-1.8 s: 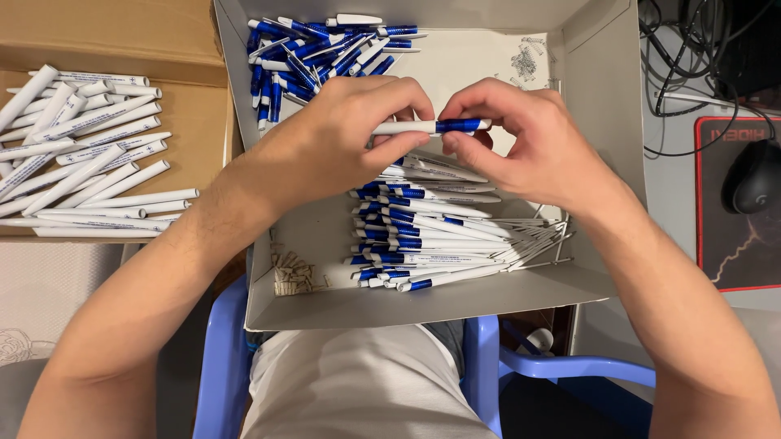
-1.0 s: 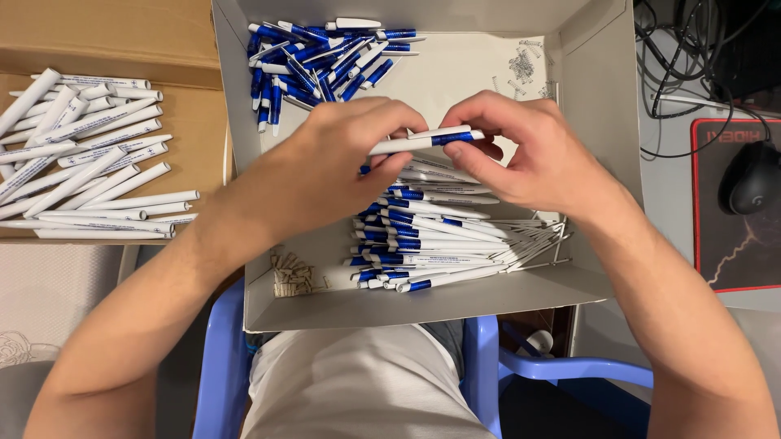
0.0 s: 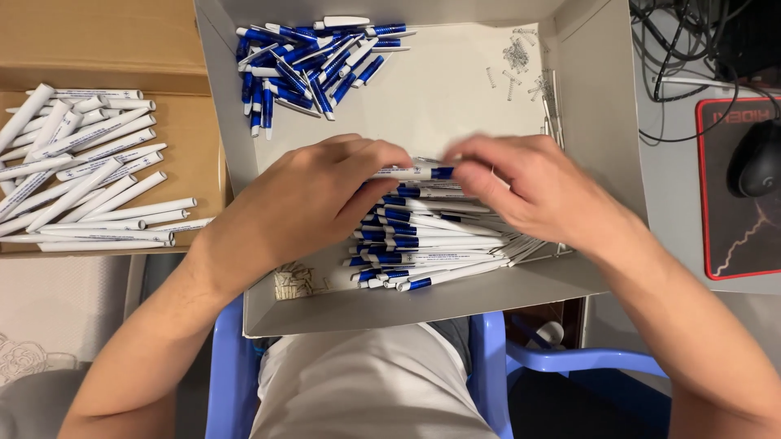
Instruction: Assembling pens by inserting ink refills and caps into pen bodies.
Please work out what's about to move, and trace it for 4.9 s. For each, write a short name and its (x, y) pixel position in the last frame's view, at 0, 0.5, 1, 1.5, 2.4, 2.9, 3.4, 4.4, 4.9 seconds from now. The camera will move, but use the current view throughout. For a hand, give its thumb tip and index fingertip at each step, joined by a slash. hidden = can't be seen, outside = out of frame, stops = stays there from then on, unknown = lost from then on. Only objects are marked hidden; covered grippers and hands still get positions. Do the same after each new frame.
left hand: (388, 183)/(403, 163) (393, 192)/(403, 164) (388, 188)/(404, 168) (392, 192)/(403, 173) (392, 196)/(400, 177) (393, 194)/(399, 174) (389, 194)/(393, 181) stops
right hand: (459, 172)/(445, 163) (454, 184)/(445, 170) (450, 192)/(446, 163) (445, 198)/(445, 167) (447, 190)/(454, 181) (446, 193)/(451, 176) (446, 195)/(449, 176) (447, 193)/(455, 177) (446, 188)/(450, 172)

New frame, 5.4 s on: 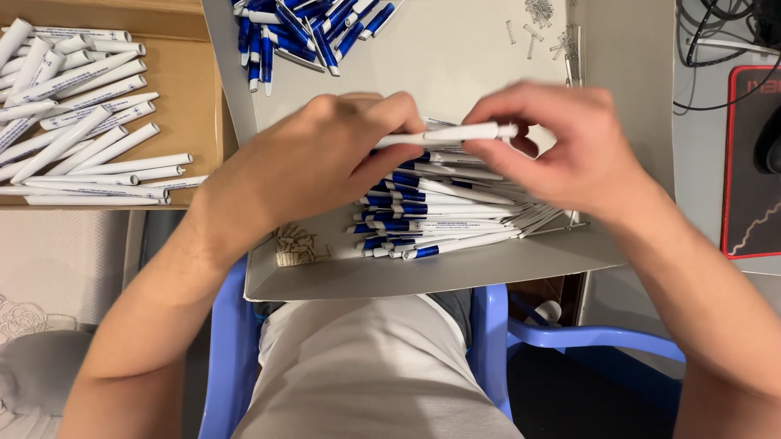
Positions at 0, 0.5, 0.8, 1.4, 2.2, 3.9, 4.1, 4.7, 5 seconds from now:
white pen with blue cap: (437, 135) (521, 100) (479, 152) hidden hidden hidden hidden hidden hidden
white pen barrel: (117, 149) (117, 149) (117, 149) (117, 149) (117, 149) (117, 149) (117, 149) (140, 142) (140, 126)
left hand: (417, 151)/(400, 145) (331, 62)/(332, 38) (307, 45)/(302, 39) (311, 52)/(331, 70) (310, 50)/(326, 67) outside (135, 90)/(113, 92) (132, 138)/(136, 149) (140, 132)/(130, 129)
right hand: (469, 139)/(474, 126) (555, 43)/(567, 18) (480, 115)/(454, 64) (397, 234)/(406, 224) (602, 106)/(587, 113) (541, 71)/(549, 69) (529, 62)/(527, 60) (522, 60)/(517, 55) (520, 59)/(515, 55)

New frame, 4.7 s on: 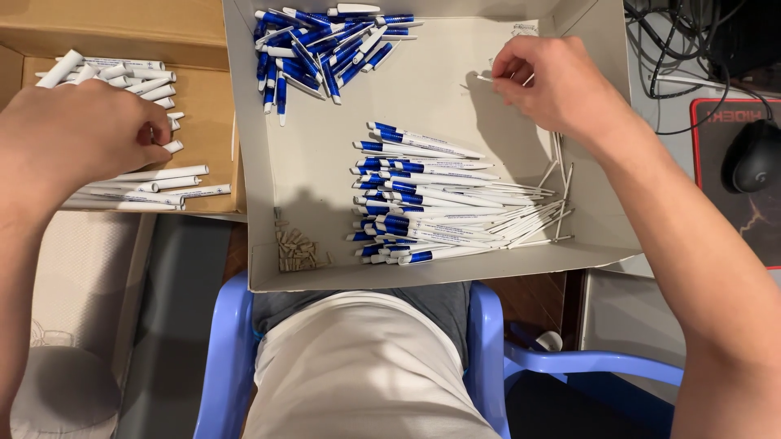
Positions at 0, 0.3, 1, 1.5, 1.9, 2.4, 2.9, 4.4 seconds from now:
white pen barrel: (161, 151) (163, 136) (157, 100) outside (387, 11) (402, 61) (379, 55) (407, 82)
thin white ink refill: (494, 80) (503, 83) (504, 84) (508, 74) (511, 63) (491, 83) (484, 78) (476, 88)
small metal spring: hidden hidden (479, 81) (478, 70) (474, 56) (446, 74) (423, 66) hidden
left hand: (154, 148)/(156, 159) (162, 142)/(153, 141) (163, 100)/(155, 86) (266, 2)/(239, 16) (402, 53)/(395, 24) (423, 72)/(423, 71) (408, 64)/(406, 65) (419, 87)/(428, 87)
right hand: (502, 85)/(498, 81) (501, 84)/(496, 82) (496, 87)/(490, 84) (501, 75)/(493, 75) (491, 64)/(477, 64) (460, 86)/(453, 80) (455, 76)/(451, 77) (440, 89)/(448, 89)

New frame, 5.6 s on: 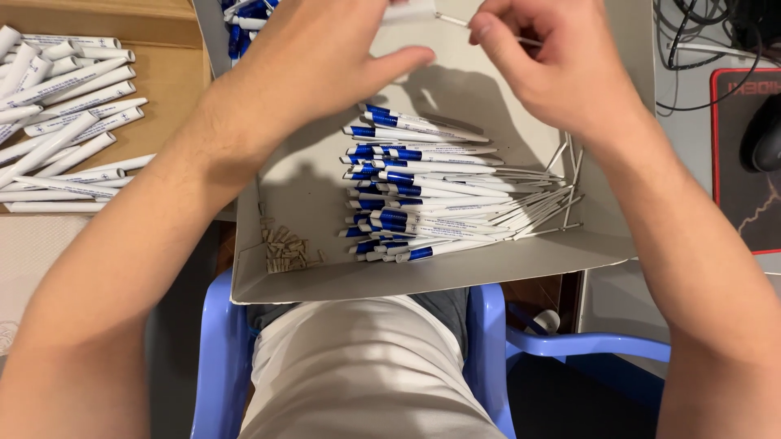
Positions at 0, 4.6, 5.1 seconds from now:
white pen barrel: (405, 12) hidden (392, 25)
right hand: (477, 20)/(473, 47) (312, 209)/(308, 202) (471, 17)/(473, 6)

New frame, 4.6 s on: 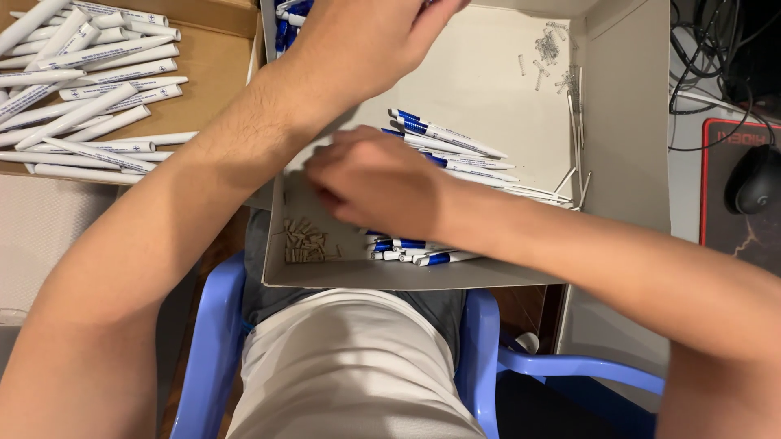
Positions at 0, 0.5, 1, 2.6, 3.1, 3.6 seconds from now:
blue pen cap with white clip: hidden (488, 53) (490, 69) (487, 73) (493, 57) (524, 46)
right hand: (343, 202)/(342, 195) (525, 41)/(530, 31) (506, 56)/(519, 45) (508, 57)/(505, 66) (495, 59)/(499, 49) (521, 47)/(527, 38)

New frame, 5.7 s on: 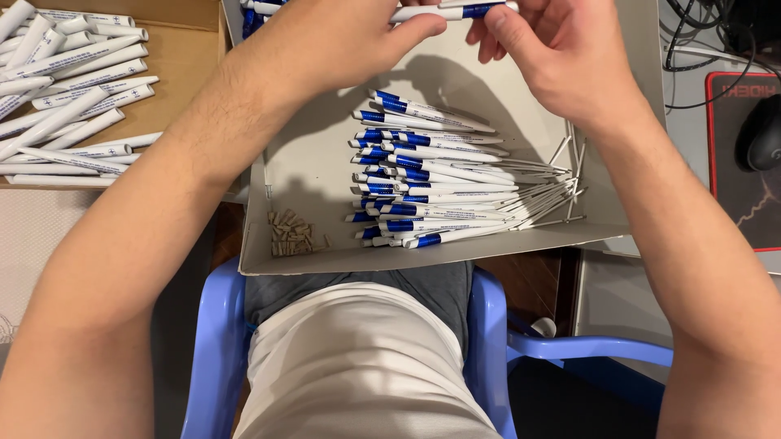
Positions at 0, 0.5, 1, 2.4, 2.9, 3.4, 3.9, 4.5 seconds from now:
white pen barrel: hidden (422, 14) (424, 12) (425, 24) stops
blue pen cap with white clip: (484, 10) (480, 12) (489, 12) (480, 24) (473, 24) (474, 25) (477, 27) (470, 30)
right hand: (491, 8)/(484, 23) outside/(484, 46) (485, 17)/(477, 4) (481, 14)/(481, 52) (482, 15)/(480, 33) (485, 22)/(480, 41) (477, 28)/(479, 33) (477, 26)/(478, 44)

